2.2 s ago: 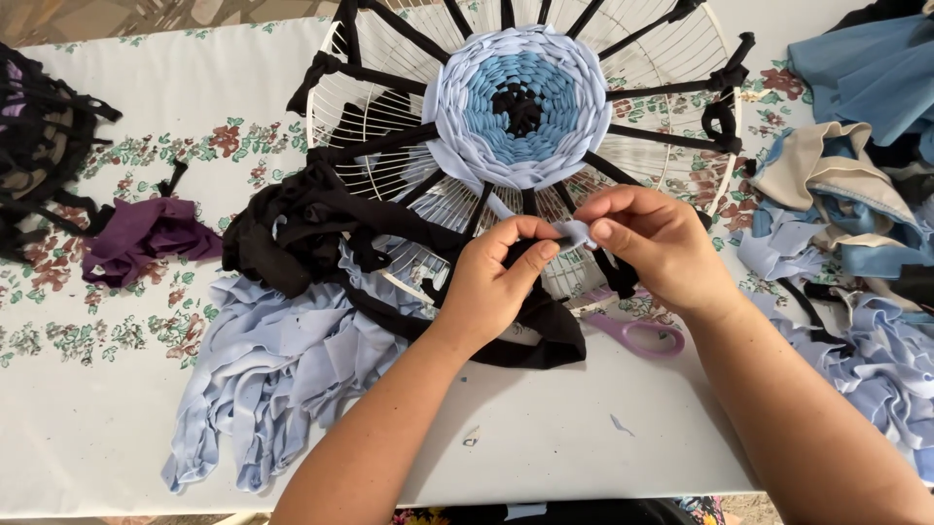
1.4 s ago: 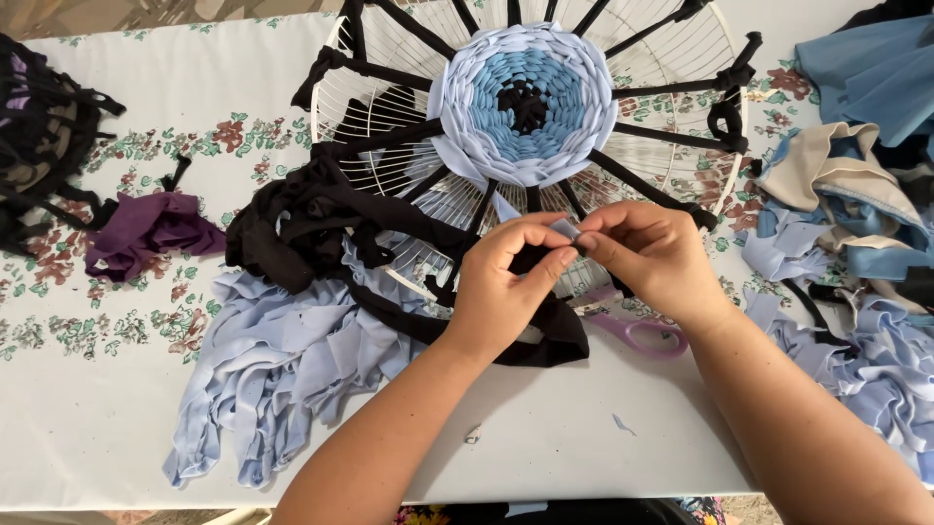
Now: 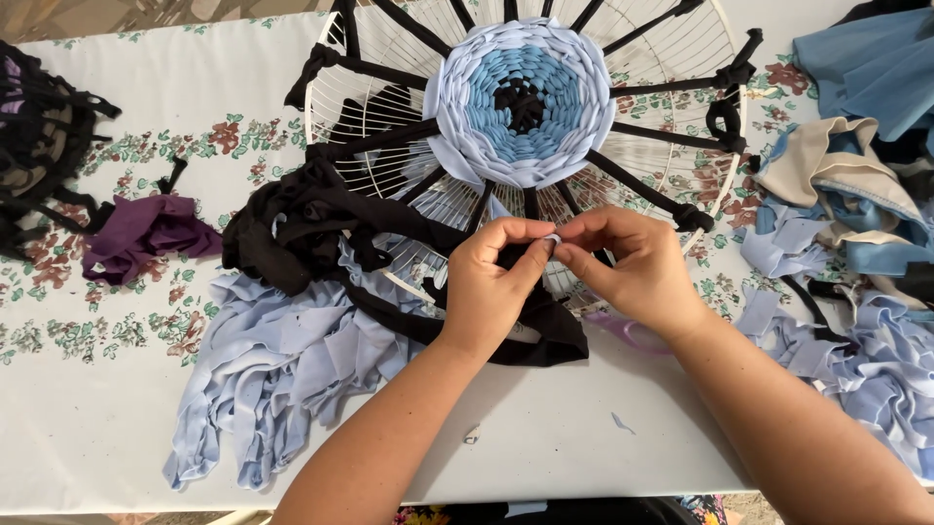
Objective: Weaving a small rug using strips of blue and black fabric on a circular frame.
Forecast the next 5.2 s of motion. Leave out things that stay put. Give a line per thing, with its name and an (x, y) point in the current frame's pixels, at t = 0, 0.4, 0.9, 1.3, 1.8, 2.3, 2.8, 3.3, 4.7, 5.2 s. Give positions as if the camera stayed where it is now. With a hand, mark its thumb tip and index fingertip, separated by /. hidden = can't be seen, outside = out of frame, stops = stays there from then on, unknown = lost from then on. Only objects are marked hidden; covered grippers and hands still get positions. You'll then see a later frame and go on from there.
long black fabric strip: (552, 332) (553, 333) (545, 334) (552, 331) (553, 335) (549, 335) (550, 335) (547, 335) (555, 299) (560, 300)
light blue weaving strip: (504, 213) (501, 213) (532, 235) (540, 239) (552, 240) (504, 214) (553, 226) (506, 214) (501, 203) (544, 242)
right hand: (563, 253)/(564, 237) (559, 253)/(564, 238) (556, 280)/(549, 274) (564, 245)/(568, 237) (576, 233)/(569, 239) (566, 250)/(566, 246) (581, 234)/(576, 229) (569, 246)/(565, 243) (699, 170)/(691, 168) (575, 244)/(573, 252)

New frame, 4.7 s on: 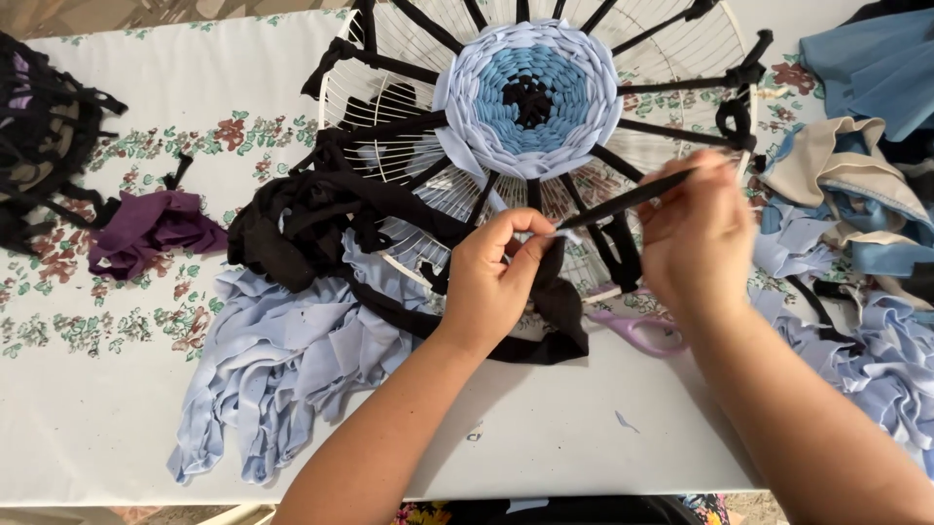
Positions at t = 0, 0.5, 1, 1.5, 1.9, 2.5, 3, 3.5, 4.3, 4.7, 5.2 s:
long black fabric strip: (558, 299) (563, 300) (570, 233) (550, 224) (596, 289) (607, 294) (614, 243) (653, 170) (749, 179) (678, 235) (601, 257)
light blue weaving strip: (504, 203) (547, 242) (546, 245) (536, 200) (527, 214) (526, 219) (534, 211) (630, 189) (615, 185) (572, 218) (521, 206)
left hand: (549, 241)/(546, 233) (543, 244)/(543, 239) (553, 250)/(550, 244) (492, 261)/(510, 266) (563, 278)/(537, 281) (580, 278)/(560, 276) (566, 271)/(552, 270) (474, 205)/(453, 194) (418, 202)/(426, 185) (573, 280)/(604, 265) (590, 338)/(604, 337)
right hand: (703, 169)/(695, 168) (578, 244)/(576, 252) (582, 223)/(582, 194) (644, 190)/(645, 180) (574, 276)/(554, 247) (583, 278)/(575, 272) (639, 206)/(639, 186) (763, 158)/(726, 170) (806, 160)/(767, 163) (697, 185)/(662, 191) (602, 253)/(592, 213)

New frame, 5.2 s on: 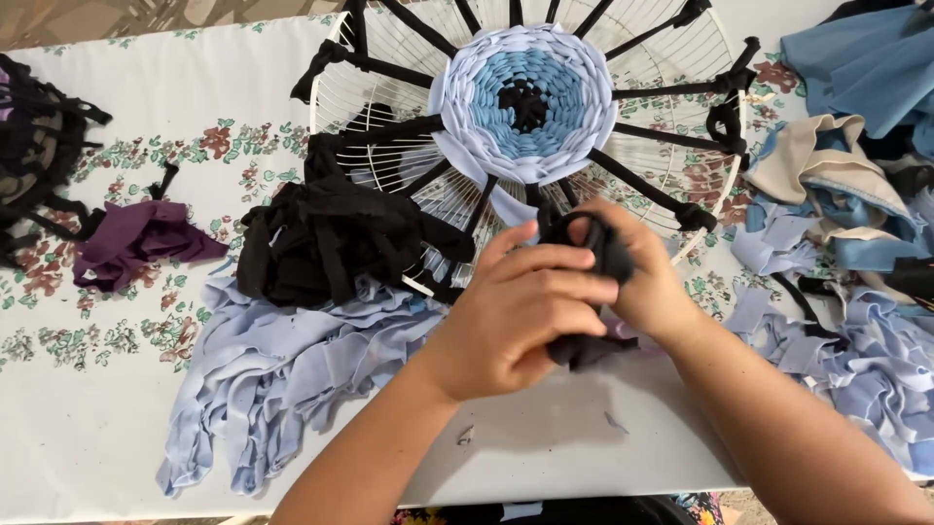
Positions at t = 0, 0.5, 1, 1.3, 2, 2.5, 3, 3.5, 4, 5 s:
long black fabric strip: (591, 255) (492, 263) (549, 266) (548, 267) (563, 267) (554, 261) (558, 261) (563, 276) (552, 281) (563, 277)
left hand: (580, 337)/(594, 335) (404, 201)/(409, 172) (530, 233)/(526, 220) (532, 236)/(537, 234) (550, 264)/(532, 244) (543, 249)/(551, 215) (567, 264)/(550, 213) (539, 230)/(547, 225) (558, 246)/(557, 238) (555, 246)/(558, 235)
right hand: (593, 251)/(582, 211) (547, 286)/(532, 268) (584, 250)/(572, 233) (577, 238)/(579, 249) (605, 191)/(581, 194) (582, 223)/(580, 175) (576, 227)/(579, 177) (594, 224)/(563, 167) (592, 229)/(568, 161) (588, 239)/(597, 227)

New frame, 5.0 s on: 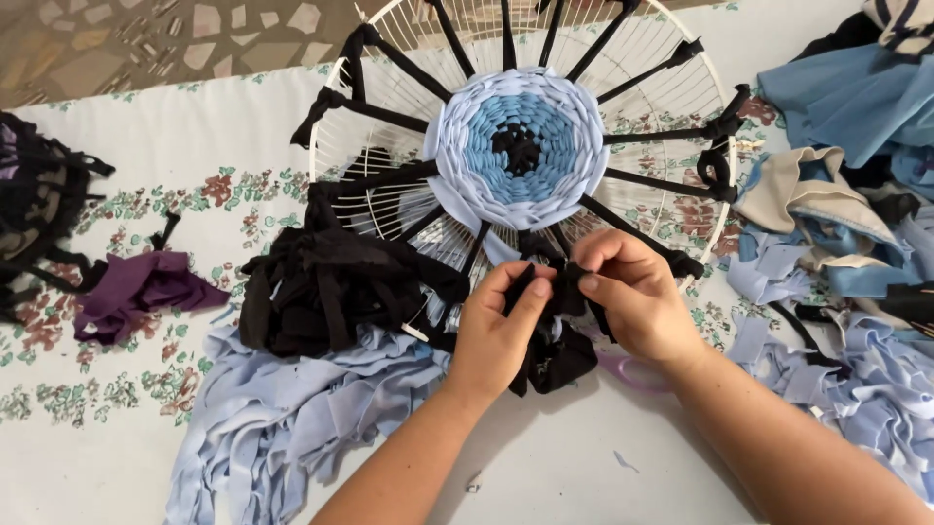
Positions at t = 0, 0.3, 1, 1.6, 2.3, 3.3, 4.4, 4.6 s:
long black fabric strip: (559, 321) (554, 335) (561, 333) (559, 336) (570, 287) (561, 302) (554, 337) (557, 335)
pile of black fabric strips: (327, 290) (327, 290) (327, 290) (327, 290) (264, 309) (220, 271) (239, 268) (239, 268)
pile of light blue fabric strips: (285, 416) (285, 416) (285, 416) (285, 416) (285, 416) (182, 368) (237, 341) (237, 341)
right hand: (582, 283)/(589, 272) (568, 302)/(560, 294) (573, 282)/(570, 273) (562, 271)/(556, 262) (281, 345)/(264, 331) (264, 330)/(210, 297) (575, 277)/(578, 275) (574, 278)/(575, 269)

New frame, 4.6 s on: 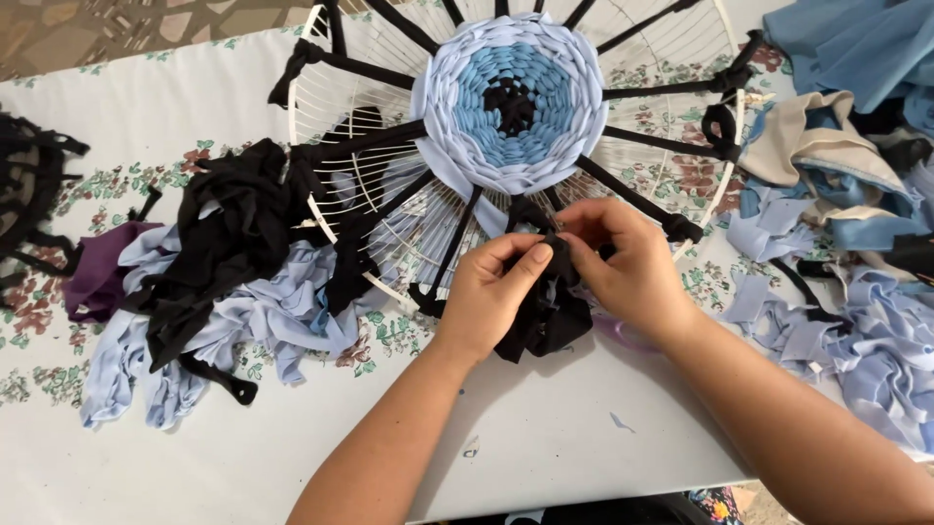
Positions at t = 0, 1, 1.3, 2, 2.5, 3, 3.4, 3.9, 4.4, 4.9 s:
long black fabric strip: (549, 299) (550, 265) (557, 286) (556, 273) (564, 249) (545, 204) (543, 247) (557, 199) (591, 213) (587, 227)
light blue weaving strip: (489, 216) (489, 216) (489, 216) (489, 216) (489, 216) (466, 192) (472, 201) (464, 193) (498, 228) (485, 211)
left hand: (545, 254)/(554, 249) (524, 236)/(524, 242) (549, 247)/(547, 255) (540, 237)/(530, 271) (579, 274)/(552, 253) (481, 218)/(489, 223) (508, 237)/(503, 241) (463, 217)/(469, 223) (529, 248)/(493, 213) (534, 274)/(518, 244)
right hand: (565, 240)/(565, 231) (630, 210)/(630, 186) (578, 267)/(580, 253) (595, 245)/(612, 206) (596, 241)/(608, 231) (760, 144)/(753, 170) (589, 233)/(589, 179) (712, 147)/(714, 147) (626, 211)/(625, 195) (612, 218)/(617, 202)

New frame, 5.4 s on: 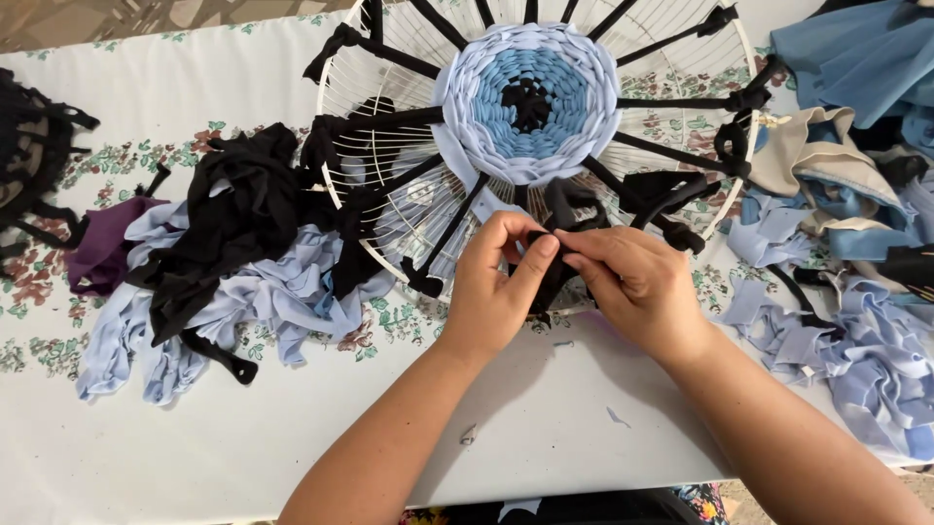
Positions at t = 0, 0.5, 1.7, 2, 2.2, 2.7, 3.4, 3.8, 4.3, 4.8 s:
long black fabric strip: (572, 226) (592, 187) (606, 203) (579, 239) (623, 196) (633, 206) (616, 228) (610, 244) (610, 218) (618, 220)
light blue weaving strip: (492, 204) hidden (492, 209) (491, 203) (504, 208) (542, 221) (530, 217) (511, 208) (494, 195) (509, 209)
left hand: (557, 244)/(544, 238) (463, 198)/(472, 206) (557, 252)/(541, 258) (527, 229)/(529, 252) (460, 200)/(472, 226) (559, 251)/(547, 245) (520, 232)/(501, 205) (548, 248)/(536, 260) (485, 209)/(491, 228) (547, 245)/(533, 252)
right hand: (578, 256)/(571, 233) (718, 154)/(720, 139) (572, 257)/(574, 242) (588, 271)/(581, 261) (716, 183)/(724, 190) (594, 255)/(585, 234) (650, 210)/(635, 197) (579, 276)/(572, 240) (664, 224)/(674, 215) (584, 258)/(575, 230)

